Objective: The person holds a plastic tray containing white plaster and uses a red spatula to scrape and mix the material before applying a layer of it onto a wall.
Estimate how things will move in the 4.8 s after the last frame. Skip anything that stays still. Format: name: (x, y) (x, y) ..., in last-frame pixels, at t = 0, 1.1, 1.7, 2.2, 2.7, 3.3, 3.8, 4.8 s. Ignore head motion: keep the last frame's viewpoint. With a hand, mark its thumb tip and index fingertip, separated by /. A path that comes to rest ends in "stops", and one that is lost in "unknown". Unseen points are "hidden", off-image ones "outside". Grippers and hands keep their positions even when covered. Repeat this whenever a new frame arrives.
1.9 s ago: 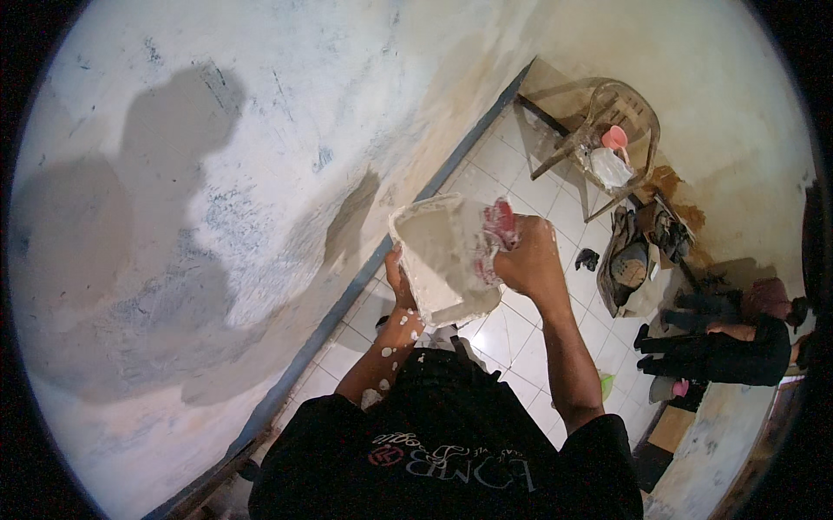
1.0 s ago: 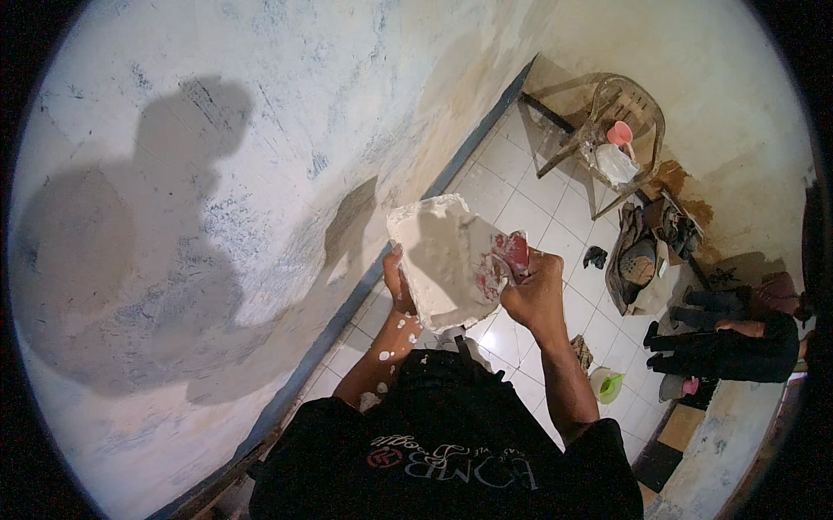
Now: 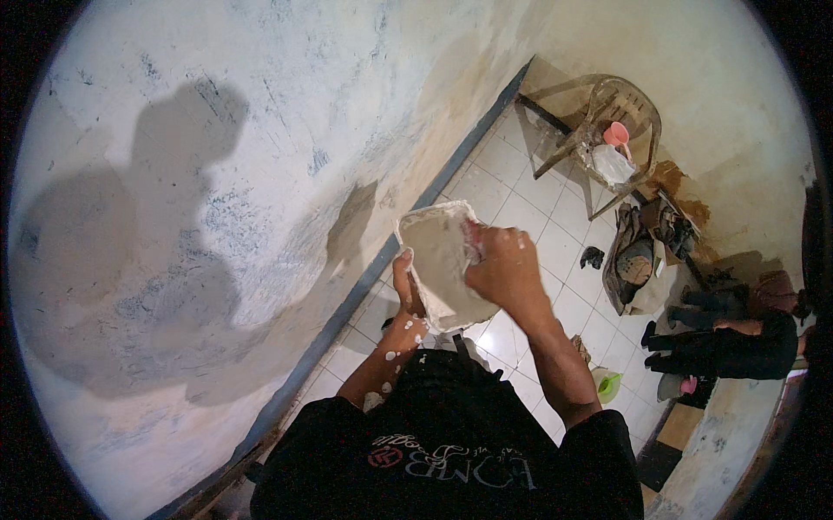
white plastic plaster tray: (442, 264) (439, 264) (435, 250) (438, 250) hidden hidden (405, 266) (406, 266)
red spatula: (471, 242) (492, 242) (507, 261) (507, 242) (523, 223) (468, 238) (453, 255) (476, 195)
left hand: (404, 250)/(433, 224) (394, 250)/(422, 227) (383, 233)/(414, 205) (384, 233)/(417, 206) unknown
right hand: (480, 261)/(475, 235) (497, 248)/(495, 235) (525, 285)/(504, 269) (534, 266)/(511, 248) (542, 246)/(527, 227) (486, 225)/(478, 229) (467, 239)/(458, 237) (493, 200)/(490, 193)

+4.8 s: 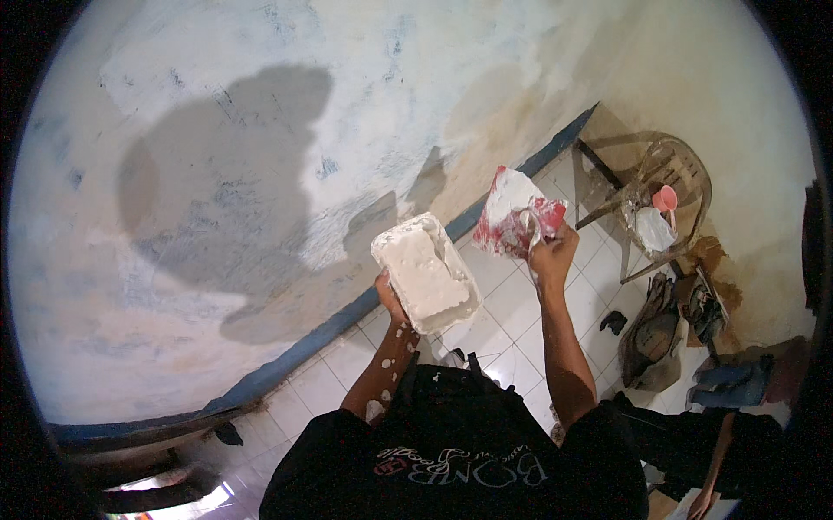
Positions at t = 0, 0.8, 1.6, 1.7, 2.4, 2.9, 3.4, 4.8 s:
red spatula: (513, 217) (486, 248) (453, 242) (447, 247) (441, 250) (439, 269) (459, 258) (447, 265)
left hand: (384, 269)/(409, 245) (395, 268)/(416, 247) (406, 270)/(426, 246) (408, 269)/(427, 246) (400, 271)/(425, 247) (392, 269)/(420, 251) (381, 275)/(413, 249) (383, 279)/(411, 257)
right hand: (528, 225)/(527, 218) (497, 264)/(499, 250) (468, 265)/(462, 242) (465, 268)/(460, 248) (458, 274)/(450, 254) (448, 289)/(439, 269) (466, 256)/(462, 248) (458, 273)/(460, 263)

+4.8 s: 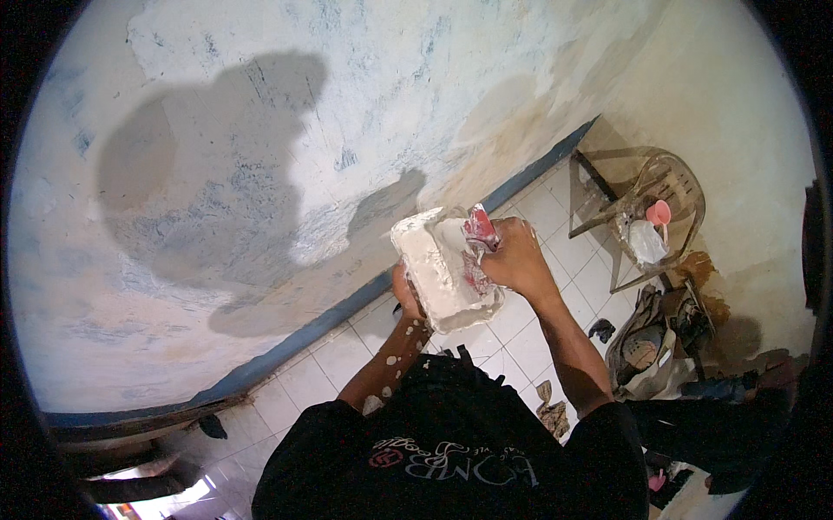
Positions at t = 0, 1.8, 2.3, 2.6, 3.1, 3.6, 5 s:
white plastic plaster tray: (445, 269) (438, 266) (437, 268) (445, 268) (431, 261) (442, 266) (441, 293)
red spatula: (471, 246) (447, 248) (436, 241) (460, 223) (440, 249) (460, 235) (462, 282)
left hand: (398, 258)/(426, 238) (402, 262)/(432, 240) (397, 260)/(425, 236) (397, 259)/(422, 234) (398, 259)/(424, 236) (396, 260)/(425, 231) (394, 281)/(427, 258)
right hand: (483, 255)/(483, 246) (453, 272)/(461, 258) (451, 262)/(455, 247) (471, 242)/(473, 226) (457, 273)/(455, 256) (466, 258)/(466, 239) (472, 276)/(476, 267)

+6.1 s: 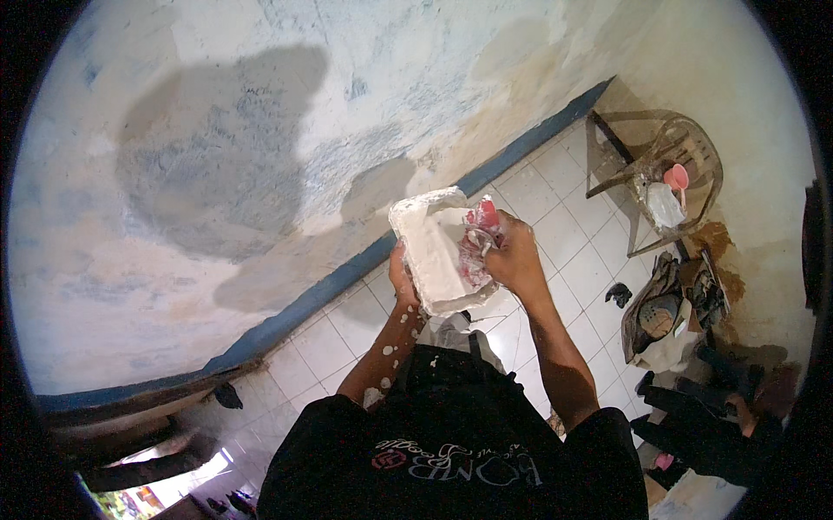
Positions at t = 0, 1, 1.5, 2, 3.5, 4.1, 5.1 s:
white plastic plaster tray: (441, 252) (384, 225) (393, 219) (405, 228) (403, 235) (405, 234) (406, 242)
red spatula: (474, 244) (408, 208) (399, 200) (413, 220) (424, 243) (436, 249) (442, 243)
left hand: (398, 241)/(422, 223) (343, 219)/(371, 200) (352, 207)/(377, 191) (366, 213)/(393, 199) (365, 217)/(394, 206) (363, 214)/(393, 200) (368, 230)/(395, 215)
right hand: (478, 239)/(479, 225) (416, 204)/(418, 185) (397, 197)/(399, 181) (410, 216)/(414, 200) (425, 232)/(423, 237) (437, 241)/(430, 237) (448, 231)/(436, 222)

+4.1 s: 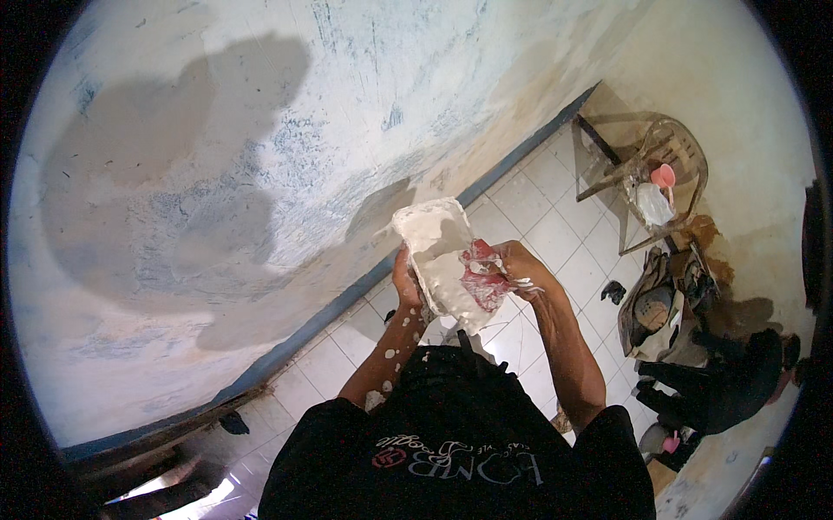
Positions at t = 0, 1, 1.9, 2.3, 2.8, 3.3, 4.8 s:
white plastic plaster tray: (444, 261) (439, 267) (331, 314) (326, 323) (330, 324) (321, 320) (318, 320)
red spatula: (479, 276) (488, 270) (422, 201) (427, 210) (414, 221) (419, 221) (435, 203)
left hand: (400, 243)/(428, 227) (400, 257)/(425, 239) (299, 302)/(342, 286) (295, 301)/(347, 293) (300, 300)/(345, 295) (289, 300)/(340, 293) (285, 293)/(338, 287)
right hand: (481, 268)/(471, 264) (495, 259)/(481, 250) (418, 201)/(421, 200) (427, 213)/(425, 208) (397, 227)/(411, 220) (408, 231)/(419, 218) (424, 207)/(437, 201)

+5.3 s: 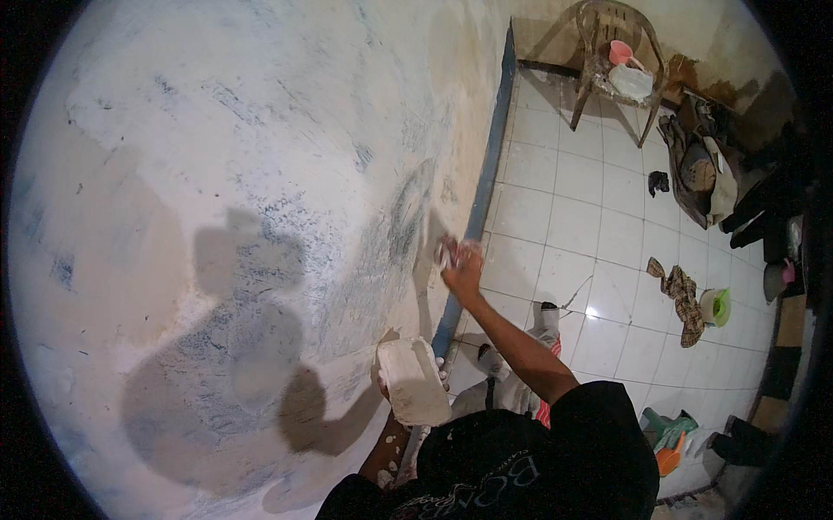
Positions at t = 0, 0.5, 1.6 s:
red spatula: (449, 252) (449, 287) (456, 244)
right hand: (437, 265)/(440, 252) (442, 292)/(446, 280) (450, 255)/(453, 242)

